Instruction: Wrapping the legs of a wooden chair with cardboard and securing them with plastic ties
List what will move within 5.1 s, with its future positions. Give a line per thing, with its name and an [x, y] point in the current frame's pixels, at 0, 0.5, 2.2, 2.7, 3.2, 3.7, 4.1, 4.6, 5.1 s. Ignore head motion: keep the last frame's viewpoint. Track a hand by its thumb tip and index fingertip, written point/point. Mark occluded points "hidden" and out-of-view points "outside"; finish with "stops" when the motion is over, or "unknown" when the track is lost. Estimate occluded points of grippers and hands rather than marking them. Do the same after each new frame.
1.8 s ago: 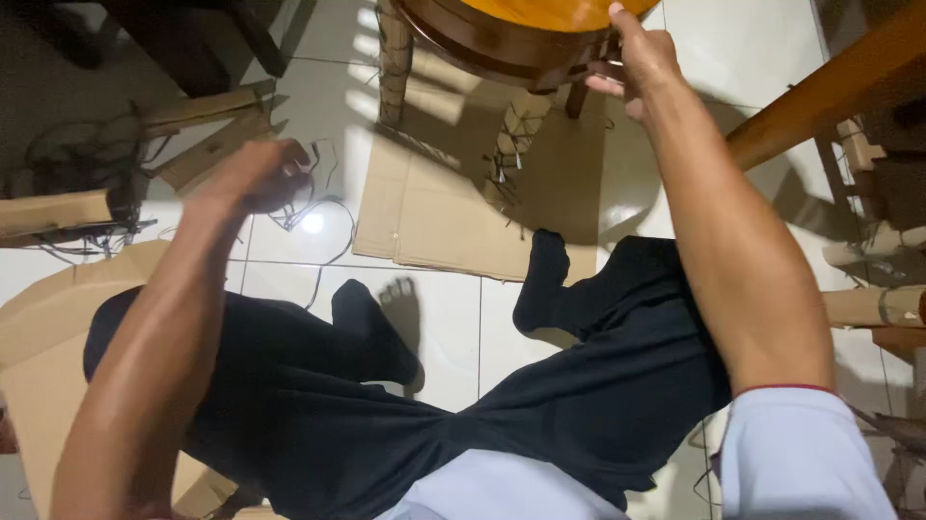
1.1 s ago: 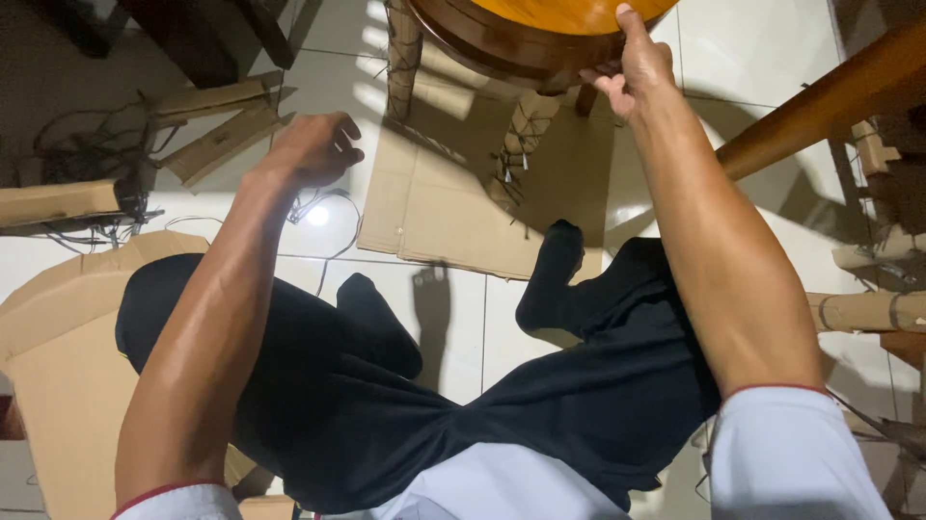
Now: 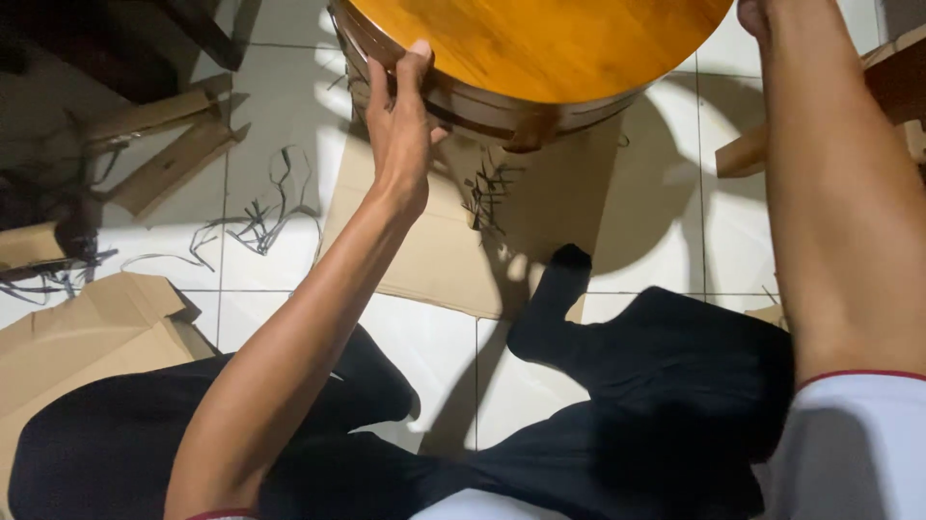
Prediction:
wooden chair with round seat: [528, 51] [550, 27] outside [561, 28] [562, 42] [573, 26] [508, 31] [505, 64] [479, 94]
flat rectangular cardboard sheet: [470, 217] [470, 217] [467, 172] [476, 192] stops
left hand: [425, 59]/[378, 54] [403, 10]/outside [335, 217]/[339, 207] [383, 135]/[360, 72] [455, 117]/[398, 59] [474, 92]/[404, 39] [326, 79]/[362, 121] [380, 221]/[354, 193] [351, 294]/[318, 277]
right hand: outside/[752, 1] outside outside outside outside/[708, 10] outside outside [674, 47]/[666, 67] [416, 285]/[417, 252]

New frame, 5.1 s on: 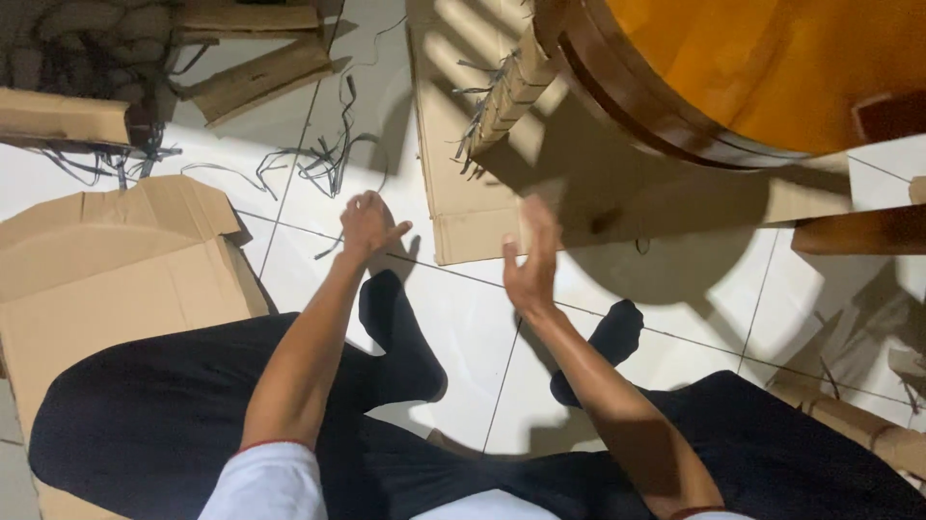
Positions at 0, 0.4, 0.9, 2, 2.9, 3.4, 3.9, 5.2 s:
folded cardboard sleeve: [64, 117] [64, 117] [64, 117] [64, 117] [64, 117] [109, 140] hidden [556, 224]
black plastic tie: hidden hidden hidden [561, 279] [444, 267] [462, 304] [498, 280] hidden
left hand: [409, 225]/[378, 199] [433, 227]/[412, 196] [370, 209]/[344, 188] [545, 320]/[547, 314] [173, 143]/[154, 112] [190, 164]/[127, 150] outside [649, 288]/[632, 246]
right hand: [508, 238]/[521, 207] [487, 255]/[481, 245] [480, 266]/[472, 260] [613, 243]/[600, 242] [465, 271]/[454, 269] [479, 278]/[465, 280] [499, 266]/[484, 265] [598, 287]/[600, 290]

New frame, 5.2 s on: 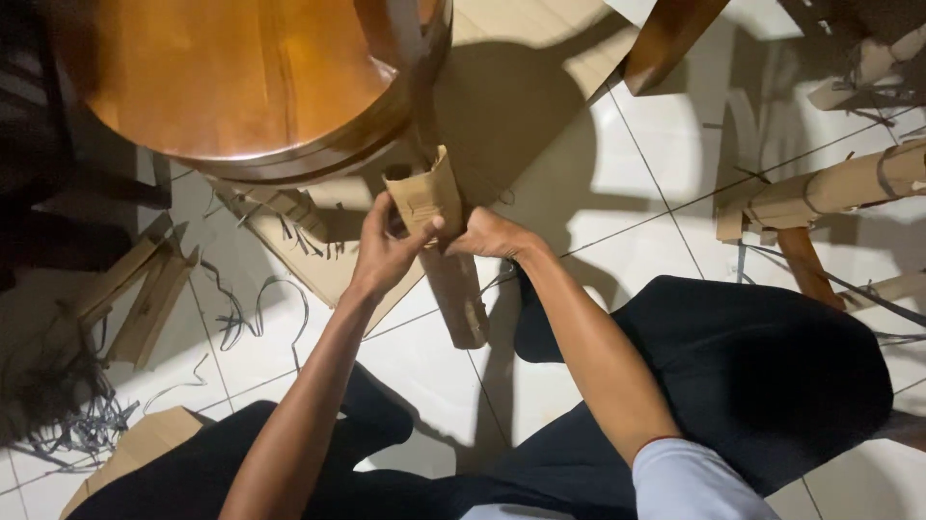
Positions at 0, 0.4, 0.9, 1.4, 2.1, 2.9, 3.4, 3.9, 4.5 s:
folded cardboard sleeve: [427, 199] [444, 168] [444, 161] [443, 164] [422, 172] [390, 202] [412, 221] [407, 216] [412, 224]
left hand: [442, 227]/[412, 200] [416, 183]/[391, 180] [423, 160]/[376, 148] [434, 168]/[386, 148] [437, 154]/[395, 146] [404, 182]/[358, 173] [428, 222]/[403, 212] [427, 218]/[406, 211] [429, 226]/[412, 219]
right hand: [432, 250]/[453, 242] [439, 173]/[468, 132] [441, 172]/[452, 139] [448, 162]/[453, 143] [432, 144]/[427, 139] [402, 236]/[419, 192] [413, 249]/[421, 213] [446, 230]/[456, 229] [414, 264]/[430, 240]

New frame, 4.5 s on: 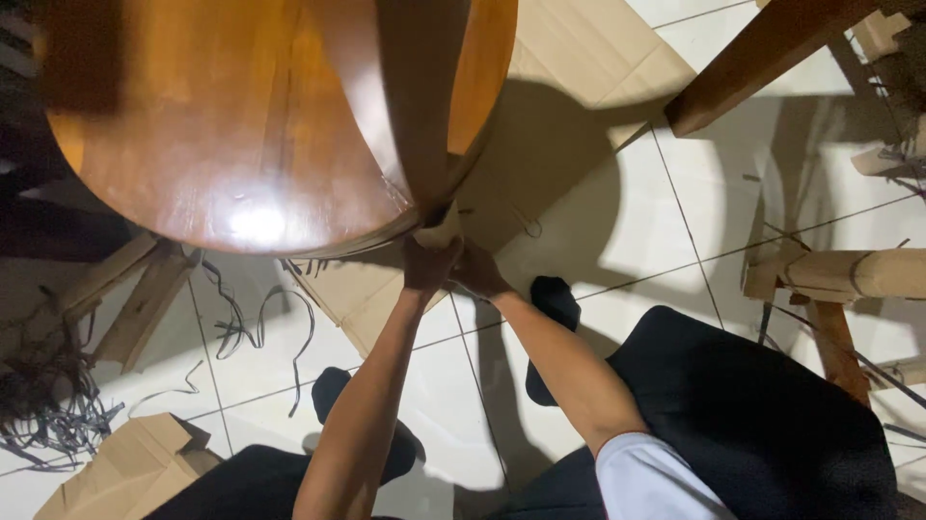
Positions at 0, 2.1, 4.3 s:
wooden chair with round seat: [282, 116] [337, 78] [374, 121]
folded cardboard sleeve: [440, 234] [447, 200] [454, 209]
left hand: [458, 239]/[440, 228] [198, 203]/[114, 161] outside
right hand: [435, 271]/[452, 247] [448, 174]/[455, 158] [451, 167]/[474, 147]

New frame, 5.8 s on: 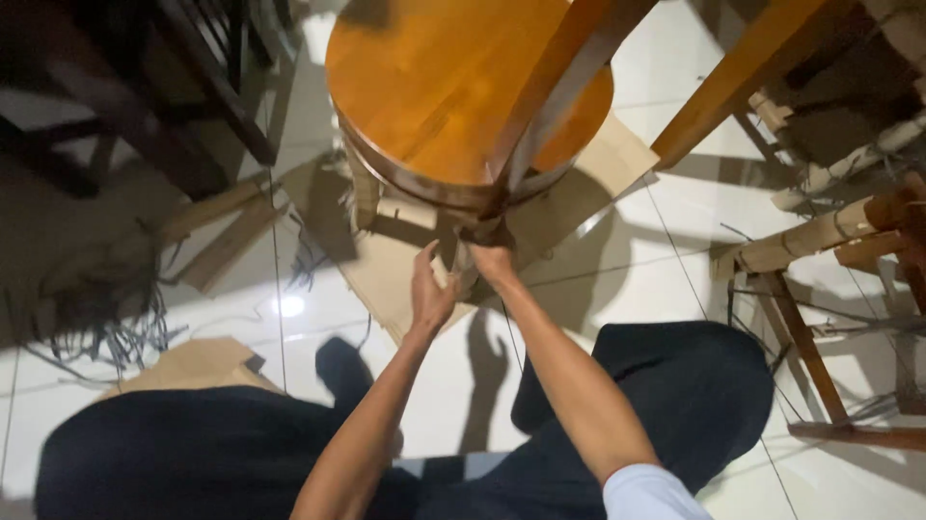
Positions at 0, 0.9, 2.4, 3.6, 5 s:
folded cardboard sleeve: [470, 253] [475, 256] [463, 248] [453, 238] [449, 244]
black plastic tie: hidden hidden hidden [635, 283] [558, 251]
left hand: [451, 275]/[431, 245] [464, 262]/[453, 268] [447, 246]/[444, 220] [455, 234]/[443, 225] [442, 251]/[439, 234]
right hand: [459, 223]/[471, 225] [486, 256]/[498, 261] [496, 261]/[489, 244] [650, 281]/[662, 286] [562, 276]/[562, 268]

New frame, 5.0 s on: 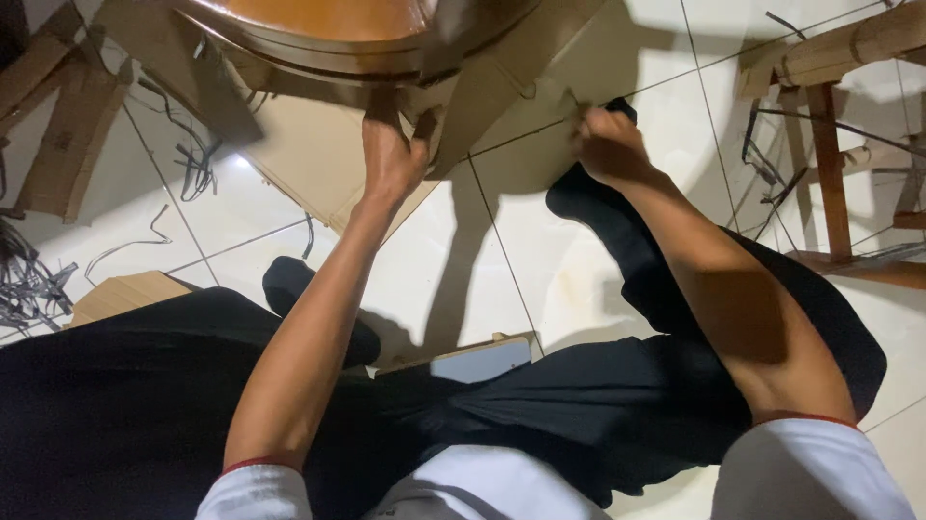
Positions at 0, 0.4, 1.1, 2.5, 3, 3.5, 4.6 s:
folded cardboard sleeve: [424, 123] [432, 122] [440, 117] [444, 121] [443, 112] stops
black plastic tie: [576, 107] hidden hidden [379, 125] [432, 126] [427, 128] [404, 137]
left hand: [415, 132]/[407, 106] [440, 123]/[421, 80] [438, 120]/[417, 86] [394, 113]/[407, 111] [411, 122]/[415, 123] [430, 145]/[434, 137] [437, 158]/[441, 155]
right hand: [580, 144]/[581, 132] [496, 59]/[489, 63] [443, 110]/[446, 89] [477, 130]/[472, 125] [457, 131]/[455, 133] [445, 125]/[446, 125] [431, 142]/[423, 125]

